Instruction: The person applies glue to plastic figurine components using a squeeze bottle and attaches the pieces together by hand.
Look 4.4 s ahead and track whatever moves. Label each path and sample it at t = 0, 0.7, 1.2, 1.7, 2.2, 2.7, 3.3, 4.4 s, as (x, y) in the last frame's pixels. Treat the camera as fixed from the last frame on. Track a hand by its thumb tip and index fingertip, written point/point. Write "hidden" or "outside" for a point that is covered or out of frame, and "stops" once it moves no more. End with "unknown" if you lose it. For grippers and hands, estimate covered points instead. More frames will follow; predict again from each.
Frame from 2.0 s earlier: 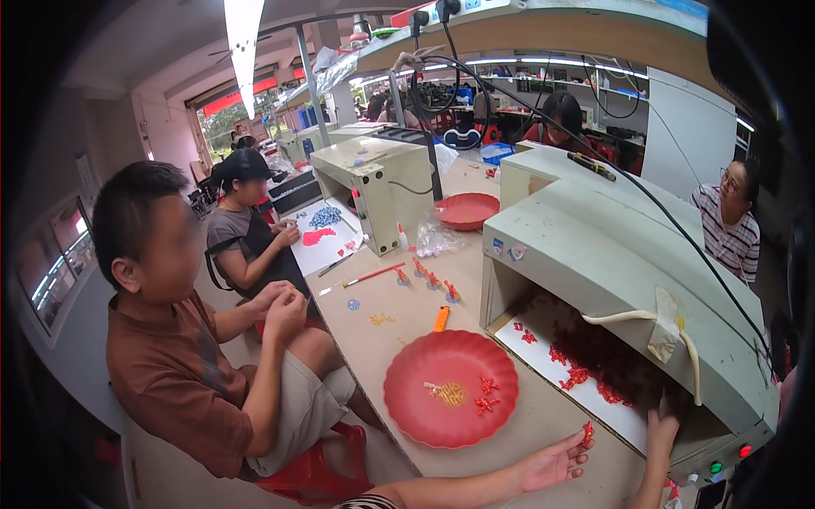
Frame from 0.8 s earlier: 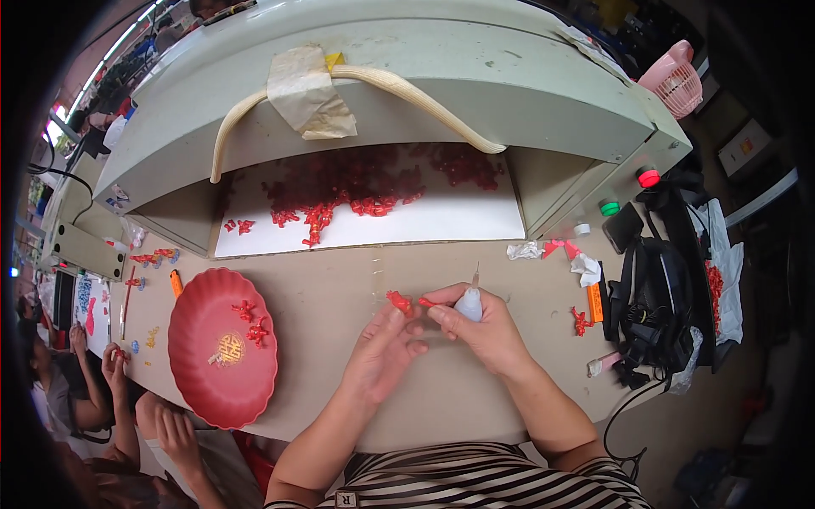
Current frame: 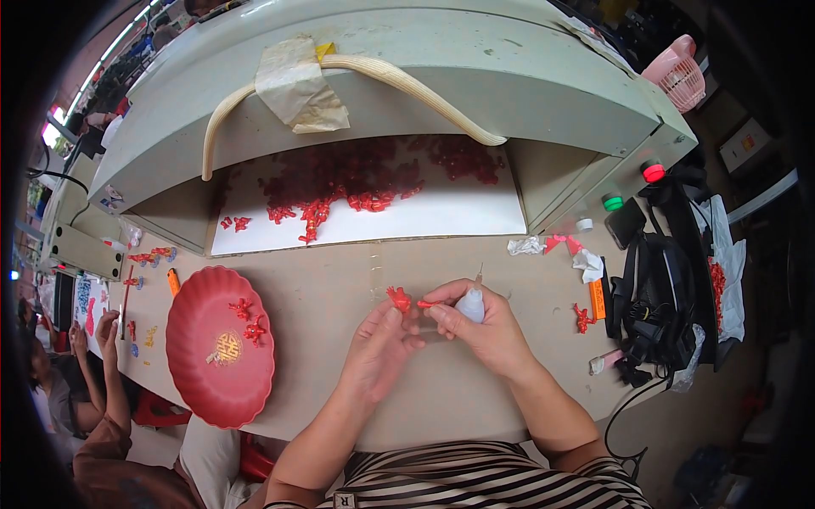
small translucent glue squeeze bottle: (471, 305) (471, 314) (474, 315) (473, 317) (471, 323) (470, 324) (464, 318) (493, 313)
red plastic figurine: (400, 299) (405, 303) (408, 304) (408, 306) (406, 306) (403, 311) (397, 310) (435, 294)
small red plastic figurine limb: (425, 304) (426, 310) (426, 314) (426, 315) (424, 315) (423, 316) (418, 315) (461, 302)
left hand: (395, 312)/(409, 302) (398, 314)/(412, 304) (401, 317)/(413, 305) (402, 319)/(414, 308) (403, 321)/(408, 309) (403, 325)/(405, 312) (404, 324)/(407, 311) (424, 306)/(434, 295)
right hand: (440, 312)/(433, 303) (441, 317)/(437, 306) (443, 319)/(436, 309) (441, 322)/(436, 312) (441, 321)/(440, 309) (440, 326)/(439, 311) (437, 320)/(437, 310) (460, 308)/(462, 302)

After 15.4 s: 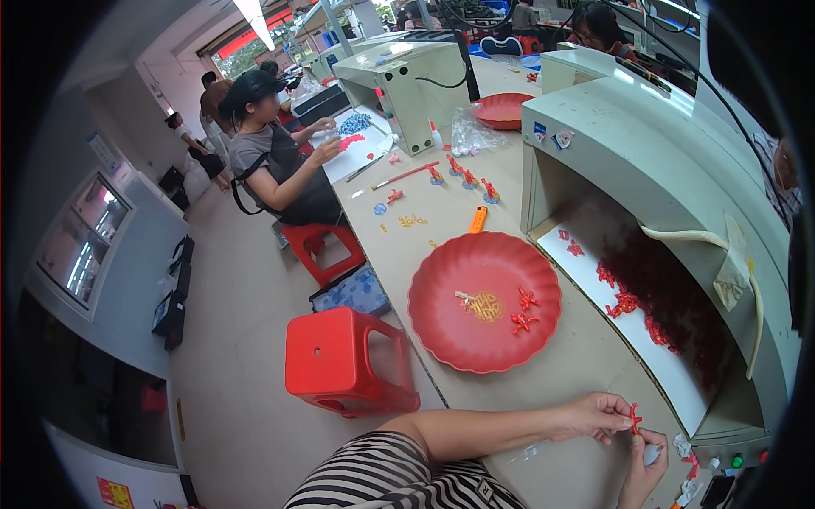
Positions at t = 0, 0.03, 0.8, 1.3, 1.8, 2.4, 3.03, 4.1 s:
red plastic figurine: (634, 417) (634, 417) (634, 418) (635, 416) (635, 417) (635, 417) (622, 414) (618, 415)
left hand: (630, 422)/(633, 423) (630, 422)/(633, 423) (631, 421)/(630, 423) (631, 421)/(631, 423) (631, 421)/(631, 423) (631, 421)/(632, 423) (615, 417)/(618, 417) (611, 419)/(614, 416)

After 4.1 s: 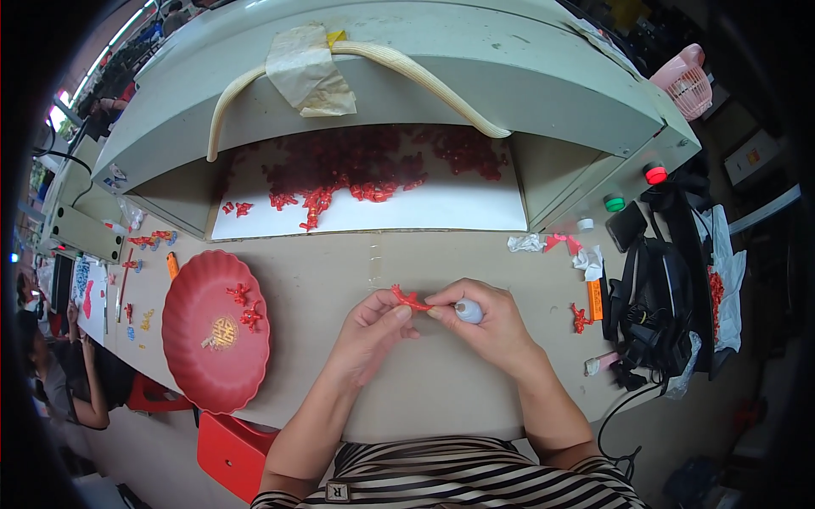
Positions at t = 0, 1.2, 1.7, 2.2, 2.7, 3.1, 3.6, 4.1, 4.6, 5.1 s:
small translucent glue squeeze bottle: hidden (466, 300) (466, 299) (469, 297) (475, 291) (471, 296) (471, 297) (471, 306) (481, 303) (435, 401)
red plastic figurine: (407, 300) (414, 307) (414, 310) (420, 300) (417, 309) (426, 320) (425, 318) (423, 317) (430, 315) (472, 315)
left hand: (403, 311)/(405, 305) (400, 298)/(420, 304) (399, 299)/(419, 307) (404, 300)/(422, 300) (402, 307)/(430, 317) (408, 314)/(433, 321) (412, 316)/(429, 310) (415, 318)/(425, 309) (421, 319)/(432, 309) (475, 325)/(472, 319)

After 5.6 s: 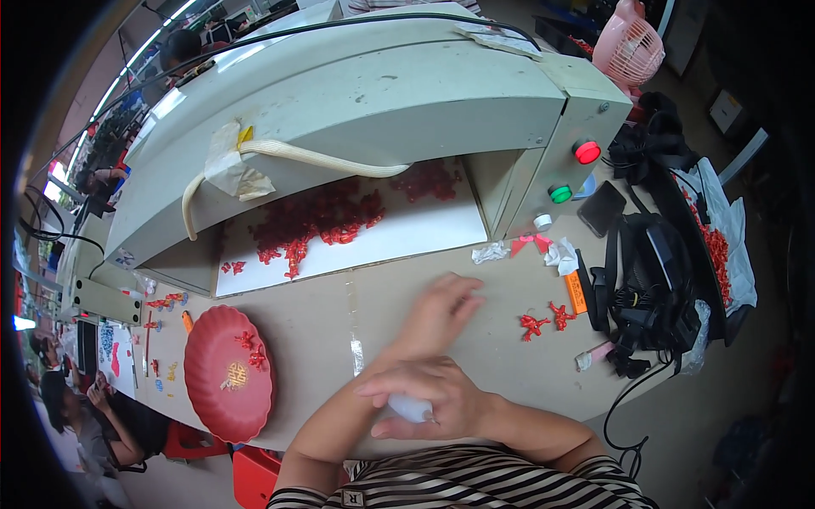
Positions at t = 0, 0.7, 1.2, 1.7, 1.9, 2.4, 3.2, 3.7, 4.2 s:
small translucent glue squeeze bottle: (410, 407) (425, 326) (437, 307) (438, 308) (435, 312) (433, 315) stops
red plastic figurine body: hidden (395, 233) (381, 310) (378, 313) (380, 314) stops
left hand: (479, 304)/(478, 289) (394, 246)/(393, 225) (374, 319)/(381, 299) (374, 321)/(381, 304) (375, 321)/(382, 304) stops
right hand: (376, 432)/(368, 392) (412, 342)/(417, 319) (430, 314)/(438, 302) (428, 316)/(441, 302) (422, 323)/(436, 305) (418, 329)/(433, 307) stops

